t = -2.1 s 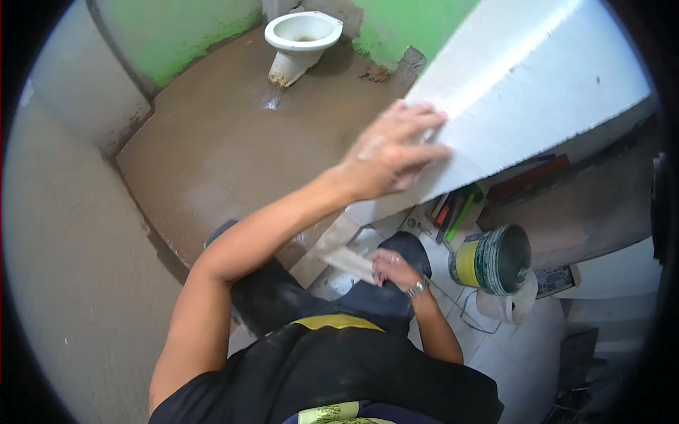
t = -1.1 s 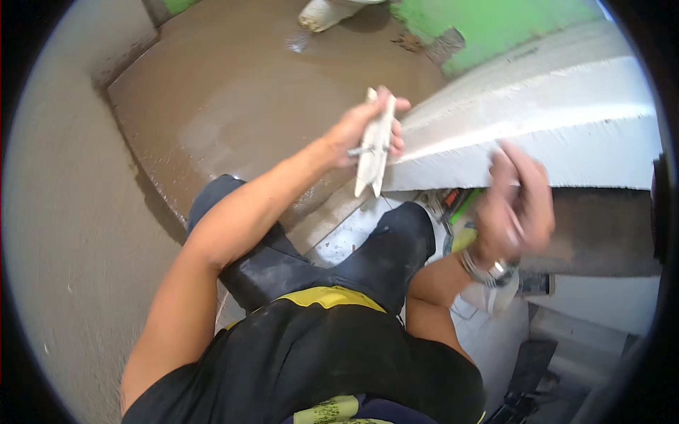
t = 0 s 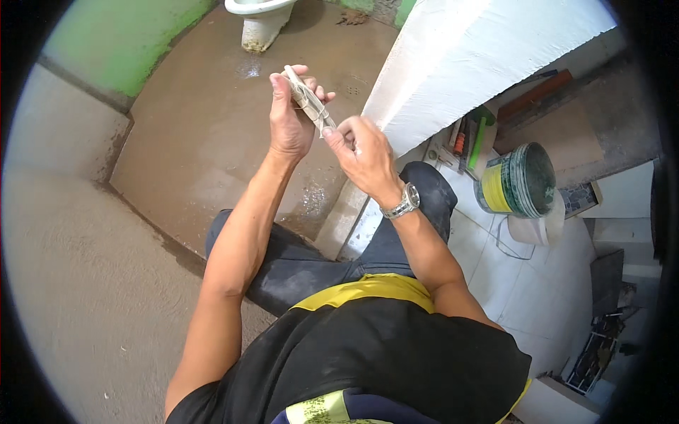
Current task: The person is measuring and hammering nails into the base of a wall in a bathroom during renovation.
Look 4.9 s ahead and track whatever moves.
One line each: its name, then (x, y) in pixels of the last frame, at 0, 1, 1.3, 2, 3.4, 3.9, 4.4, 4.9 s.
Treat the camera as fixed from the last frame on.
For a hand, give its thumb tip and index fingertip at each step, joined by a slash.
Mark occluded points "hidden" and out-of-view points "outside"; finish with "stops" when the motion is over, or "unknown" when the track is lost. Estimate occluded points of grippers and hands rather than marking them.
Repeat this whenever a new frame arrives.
flat wooden winder with white string: (309, 102) (304, 106) (308, 121) (306, 101) (331, 128) (314, 130) (302, 121) (298, 115)
left hand: (272, 72)/(308, 67) (263, 55)/(311, 53) (293, 65)/(329, 70) (267, 55)/(310, 54) (334, 76)/(364, 77) (335, 99)/(352, 88) (322, 91)/(343, 85) (295, 58)/(321, 58)
right hand: (328, 132)/(341, 127) (347, 116)/(341, 94) (341, 99)/(343, 93) (362, 192)/(362, 193) (353, 98)/(351, 93) (521, 109)/(515, 103) (567, 156)/(565, 151) (561, 168)/(563, 154)

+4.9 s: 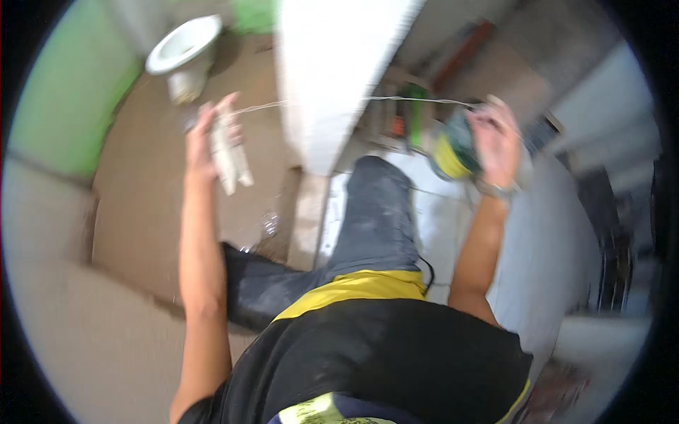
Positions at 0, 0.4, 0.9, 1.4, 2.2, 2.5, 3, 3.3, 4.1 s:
flat wooden winder with white string: (229, 152) (279, 190) (218, 156) (180, 151) (271, 163) (299, 149) (296, 153) (262, 172) (349, 183)
left hand: (211, 103)/(236, 95) (292, 193)/(308, 172) (237, 130)/(236, 126) (167, 122)/(172, 122) (283, 141)/(284, 141) (305, 130)/(320, 124) (315, 156)/(326, 146) (301, 159)/(297, 153) (357, 183)/(356, 168)
right hand: (494, 111)/(492, 97) (521, 118)/(521, 114) (518, 154)/(517, 149) (523, 183)/(525, 186) (365, 177)/(361, 192) (468, 149)/(470, 160) (524, 155)/(520, 164) (494, 204)/(498, 213) (354, 175)/(348, 170)

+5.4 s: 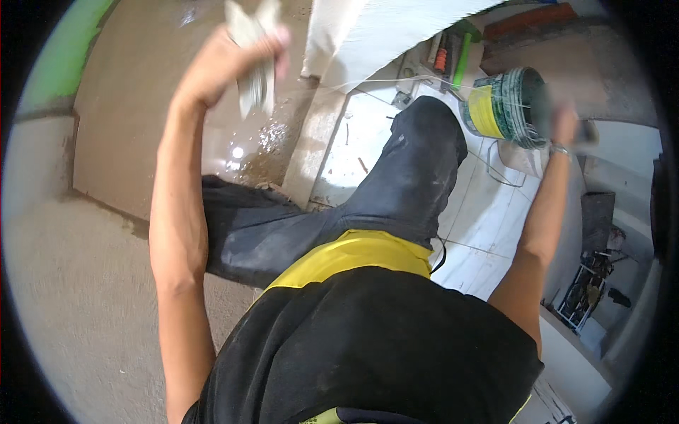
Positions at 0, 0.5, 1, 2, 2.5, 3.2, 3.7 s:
flat wooden winder with white string: (255, 58) (329, 164) (343, 185) hidden hidden hidden hidden
long metal nail: (347, 134) (347, 134) (338, 129) (250, 244) (183, 356) hidden hidden
small silver tape measure: (402, 100) (402, 100) (402, 100) (402, 100) (439, 117) hidden hidden
left hand: (290, 37)/(291, 51) (357, 162)/(350, 142) (334, 140)/(330, 136) (167, 119)/(168, 115) (189, 353)/(184, 338) (254, 250)/(255, 245) (304, 263)/(305, 256)
right hand: (556, 98)/(552, 94) (409, 124)/(410, 125) (422, 111)/(415, 104) (417, 78)/(417, 77) (397, 114)/(398, 114) (427, 47)/(431, 48) (435, 30)/(428, 35)

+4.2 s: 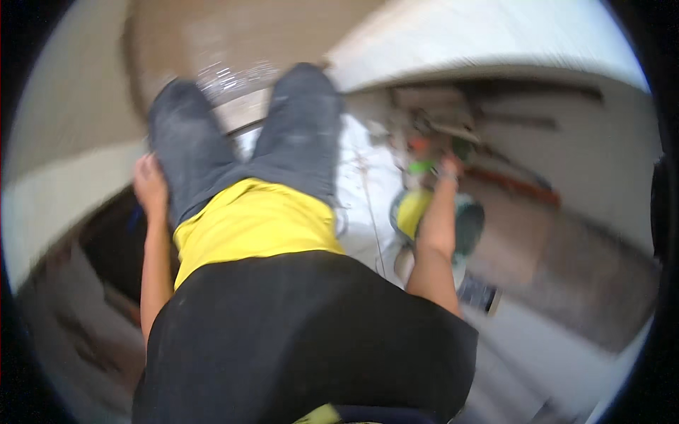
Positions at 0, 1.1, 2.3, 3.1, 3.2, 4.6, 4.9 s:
claw hammer with dark grey grip: hidden (393, 172) (313, 143) stops
long metal nail: hidden hidden hidden (335, 167) (325, 157) hidden hidden
left hand: (149, 156)/(149, 154) (115, 153)/(113, 151) (249, 119)/(249, 114) (252, 66)/(248, 60) (221, 47)/(213, 44) (188, 96)/(177, 82) (155, 175)/(167, 170)
right hand: (441, 145)/(438, 142) (388, 166)/(388, 168) (340, 120)/(310, 111) (347, 168)/(333, 167) (346, 167)/(332, 167) (291, 111)/(284, 121) (290, 107)/(280, 108)

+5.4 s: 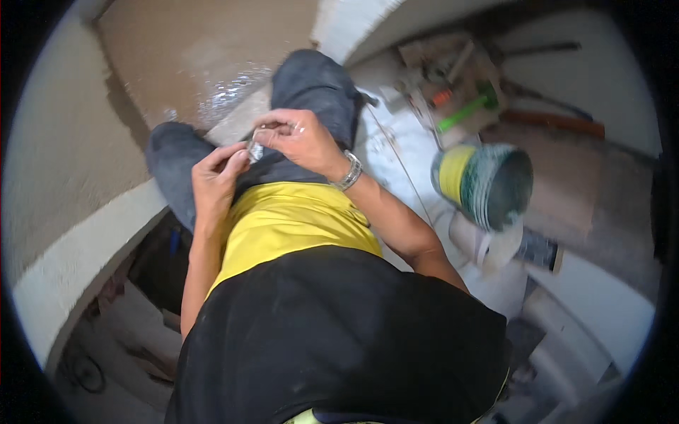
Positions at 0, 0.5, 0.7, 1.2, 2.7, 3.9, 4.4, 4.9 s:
claw hammer with dark grey grip: (362, 108) (362, 108) (364, 129) (347, 135) (124, 124) (59, 128) (91, 43) (81, 65)
long metal nail: (250, 141) (191, 160) (181, 175) (225, 155) hidden (29, 125) stops
left hand: (242, 151)/(244, 141) (200, 166)/(201, 160) (193, 181)/(194, 175) (210, 155)/(208, 150) unknown
right hand: (268, 126)/(268, 123) (351, 146)/(357, 145) (367, 140)/(369, 143) (379, 157)/(385, 161) (169, 142)/(178, 132) (48, 137)/(60, 154) (65, 66)/(62, 95) (58, 93)/(61, 120)

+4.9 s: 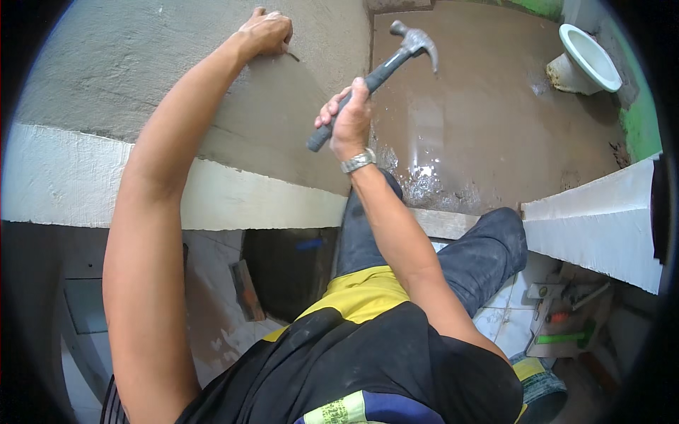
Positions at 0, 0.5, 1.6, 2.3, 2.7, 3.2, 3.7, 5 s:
claw hammer with dark grey grip: (377, 77) (321, 96) (328, 101) (330, 94) (342, 87) (343, 96) (476, 287) (512, 298)
left hand: (279, 43)/(280, 40) (276, 43)/(278, 42) (278, 45)/(278, 43) (278, 49)/(283, 44) (279, 43)/(281, 42) (282, 46)/(281, 41) (403, 82)/(408, 82) (374, 186)/(382, 184)
right hand: (348, 78)/(334, 100) (313, 94)/(314, 114) (322, 99)/(324, 119) (320, 88)/(316, 111) (330, 83)/(325, 104) (332, 100)/(342, 120) (468, 301)/(471, 295) (503, 304)/(509, 307)

